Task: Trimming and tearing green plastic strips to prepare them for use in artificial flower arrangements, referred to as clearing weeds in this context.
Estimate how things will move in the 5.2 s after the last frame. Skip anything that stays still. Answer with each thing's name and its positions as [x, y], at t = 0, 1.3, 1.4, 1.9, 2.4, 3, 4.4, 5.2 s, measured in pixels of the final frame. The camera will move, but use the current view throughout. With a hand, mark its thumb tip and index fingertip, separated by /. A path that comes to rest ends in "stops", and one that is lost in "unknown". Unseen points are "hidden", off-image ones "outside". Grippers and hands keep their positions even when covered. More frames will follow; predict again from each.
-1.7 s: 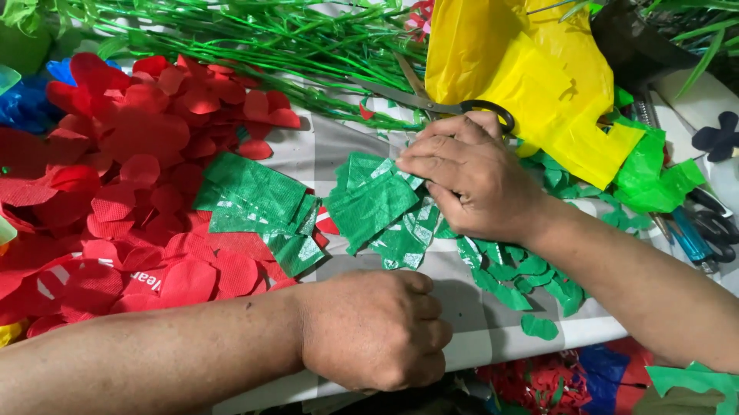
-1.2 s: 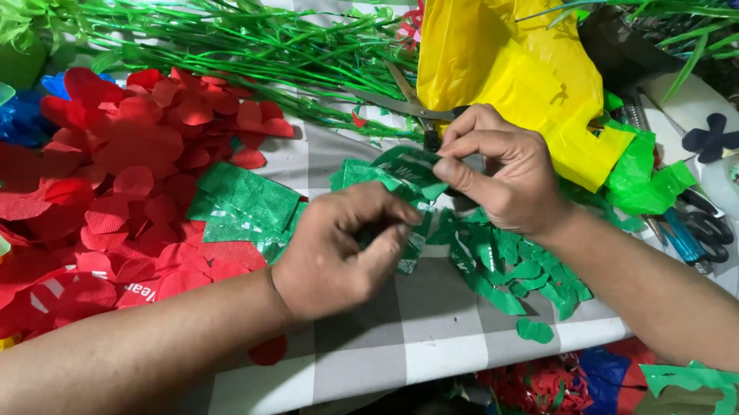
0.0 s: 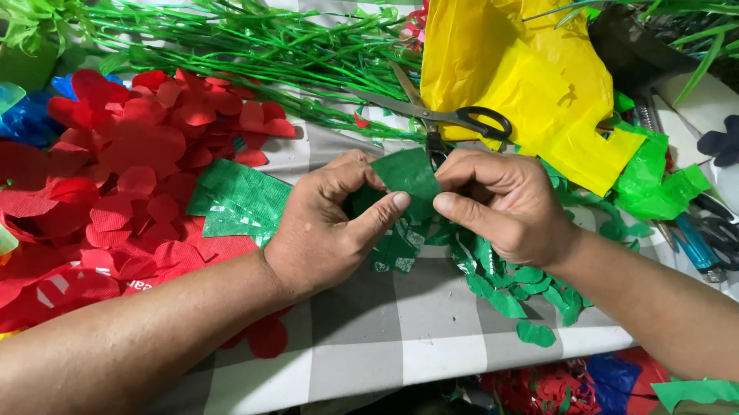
small green plastic sheet: [405, 176] [432, 188] [430, 188] [431, 194] [442, 210] [424, 181] [416, 214] [430, 196]
left hand: [405, 195]/[382, 203] [398, 197]/[403, 192] [395, 197]/[402, 193] [409, 208]/[409, 209] [422, 230]/[418, 222] [411, 200]/[392, 212] [409, 204]/[403, 202] [416, 213]/[415, 223]
right hand: [440, 201]/[444, 199] [460, 193]/[456, 176] [462, 194]/[459, 185] [453, 191]/[454, 185] [435, 214]/[429, 173] [424, 202]/[425, 206] [440, 209]/[426, 194] [451, 199]/[429, 199]

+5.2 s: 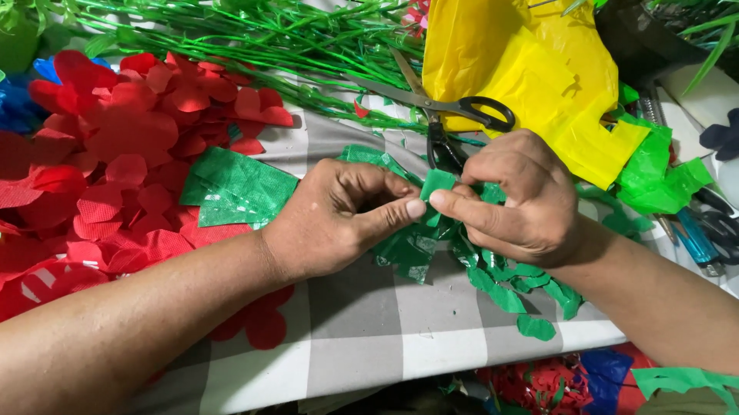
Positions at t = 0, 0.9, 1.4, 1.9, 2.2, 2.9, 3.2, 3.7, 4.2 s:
small green plastic sheet: [436, 188] [424, 188] [401, 163] [388, 148] [385, 144] [376, 134] [369, 130] [358, 122] [367, 124]
black-handled scissors: [431, 105] [431, 105] [431, 105] [431, 105] [433, 105] [481, 109] [507, 81] [460, 128] [500, 107]
left hand: [421, 205]/[420, 216] [421, 204]/[409, 203] [398, 173]/[386, 181] [386, 158]/[372, 166] [384, 155]/[371, 160] [374, 146]/[360, 149] [368, 142]/[355, 145] [359, 133]/[344, 138] [368, 135]/[355, 140]
right hand: [458, 192]/[435, 191] [428, 188]/[430, 186] [475, 145]/[479, 140] [459, 174]/[473, 122] [455, 174]/[473, 114] [522, 148]/[487, 95] [527, 165]/[495, 83] [507, 212]/[465, 116] [525, 189]/[481, 120]

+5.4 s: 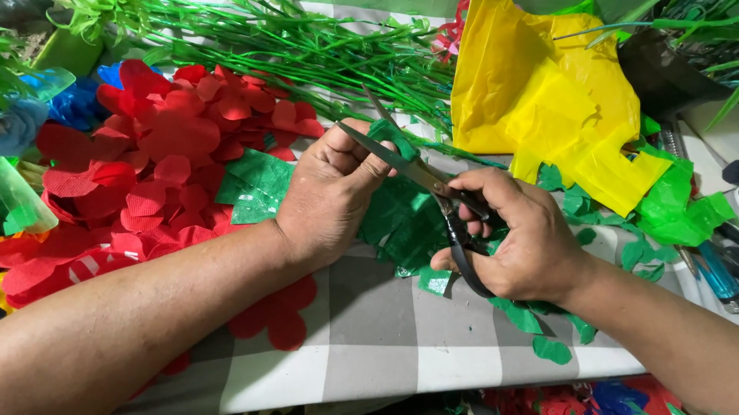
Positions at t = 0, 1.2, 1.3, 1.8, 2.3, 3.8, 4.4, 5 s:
left hand: [395, 151]/[386, 153] [383, 140]/[375, 151] [383, 139]/[378, 150] [382, 138]/[379, 151] [388, 144]/[389, 158] [384, 148]/[378, 147] [386, 148]/[385, 148] [409, 158]/[380, 136]
right hand: [432, 263]/[451, 191] [444, 255]/[442, 199] [444, 256]/[441, 198] [441, 258]/[441, 196] [426, 258]/[445, 191] [424, 258]/[446, 185] [424, 256]/[445, 191] [449, 251]/[450, 191]

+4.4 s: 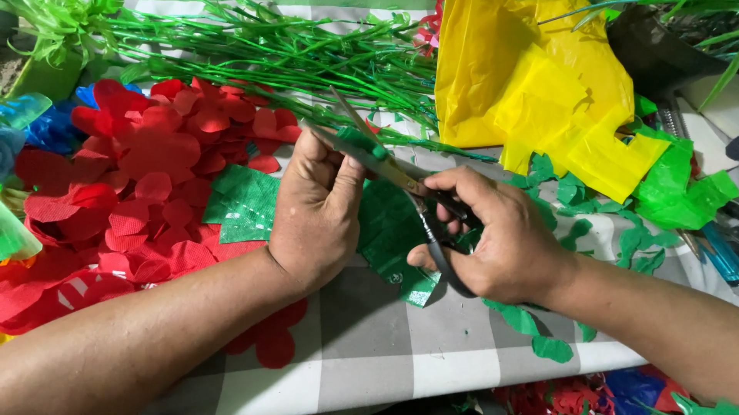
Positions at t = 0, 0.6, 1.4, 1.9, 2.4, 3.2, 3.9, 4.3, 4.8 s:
small green plastic sheet: [359, 144] [366, 147] [367, 155] [370, 154] [373, 154] [379, 151] [382, 152] [387, 158] [384, 157]
black-handled scissors: [415, 188] [427, 188] [427, 185] [428, 183] [435, 185] [435, 183] [435, 184] [437, 187] [431, 184]
left hand: [360, 153]/[360, 153] [385, 161]/[353, 142] [383, 171]/[350, 144] [379, 165]/[369, 155] [383, 165]/[373, 161] [377, 157]/[376, 163] [379, 158]/[376, 161] [383, 165]/[384, 169] [380, 160]/[380, 164]
right hand: [410, 259]/[427, 192] [434, 253]/[432, 191] [425, 256]/[439, 188] [422, 253]/[442, 185] [431, 255]/[447, 181] [434, 253]/[448, 183] [431, 255]/[447, 183] [433, 258]/[451, 184] [423, 254]/[444, 186]

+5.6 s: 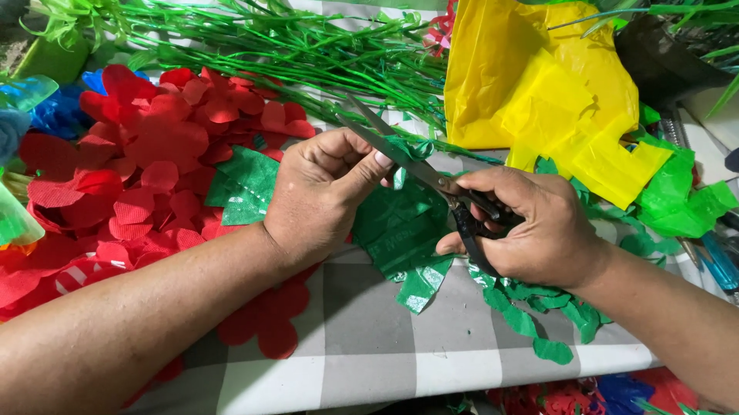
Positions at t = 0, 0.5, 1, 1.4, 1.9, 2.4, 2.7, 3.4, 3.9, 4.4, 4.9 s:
small green plastic sheet: [397, 157] [400, 157] [399, 155] [395, 159] [437, 206] [441, 209] [426, 188] [403, 168] stops
black-handled scissors: [443, 186] [445, 183] [448, 183] [454, 176] [472, 168] [475, 168] [464, 164] [454, 189] stops
left hand: [390, 155]/[383, 169] [394, 156]/[395, 158] [396, 154]/[392, 169] [391, 149]/[386, 161] [434, 206]/[438, 202] [442, 228]/[439, 214] [426, 191]/[416, 194] [405, 159]/[386, 185] [407, 163]/[398, 181] stops
right hand: [439, 249]/[459, 187] [445, 247]/[458, 182] [449, 243]/[460, 182] [453, 238]/[461, 179] [444, 232]/[470, 166] [443, 224]/[472, 169] [446, 230]/[463, 167] [472, 249]/[457, 190] [469, 253]/[455, 192] [468, 251]/[454, 192] [465, 253]/[449, 194]

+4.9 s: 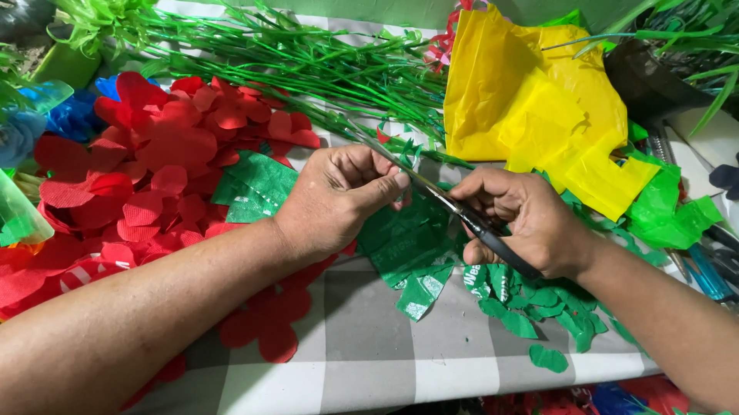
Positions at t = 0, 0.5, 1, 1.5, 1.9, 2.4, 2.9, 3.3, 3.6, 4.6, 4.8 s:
left hand: [407, 177]/[401, 187] [405, 176]/[400, 186] [404, 179]/[399, 189] [405, 180]/[379, 206] [405, 178]/[386, 200] [406, 168]/[397, 189] [405, 169]/[395, 189] [405, 170]/[396, 187] [402, 171]/[394, 188] [400, 176]/[391, 199] [401, 177]/[389, 199]
right hand: [463, 261]/[448, 204] [458, 263]/[447, 203] [473, 258]/[456, 207] [469, 263]/[452, 208] [463, 265]/[452, 207] [461, 256]/[451, 202] [449, 261]/[446, 206] [446, 262]/[446, 206] [455, 259]/[446, 205] [459, 267]/[447, 205] [460, 266]/[448, 206]

